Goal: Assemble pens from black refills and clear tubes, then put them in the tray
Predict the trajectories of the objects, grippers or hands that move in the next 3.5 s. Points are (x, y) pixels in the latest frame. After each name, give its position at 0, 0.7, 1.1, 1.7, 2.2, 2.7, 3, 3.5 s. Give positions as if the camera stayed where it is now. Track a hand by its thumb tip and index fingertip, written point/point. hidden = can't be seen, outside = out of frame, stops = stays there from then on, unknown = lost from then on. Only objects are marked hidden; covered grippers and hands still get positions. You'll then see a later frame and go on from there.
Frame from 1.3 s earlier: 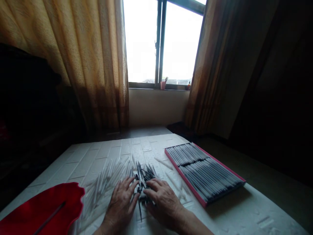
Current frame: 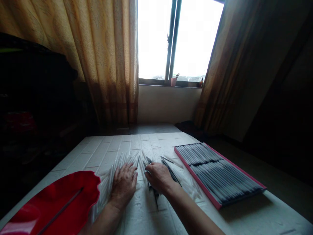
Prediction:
pile of clear tubes: (119, 175) (121, 177) (123, 179) (127, 182) (126, 182) (124, 183) (127, 184) (124, 187)
left hand: (134, 174)/(137, 168) (137, 180)/(132, 169) (131, 175)/(126, 166) (126, 171)/(121, 166) (125, 184)/(118, 176) (121, 180)/(115, 175) (133, 185)/(126, 176) (123, 200)/(112, 187)
right hand: (147, 172)/(147, 173) (153, 173)/(153, 175) (161, 173)/(157, 166) (161, 177)/(156, 170) stops

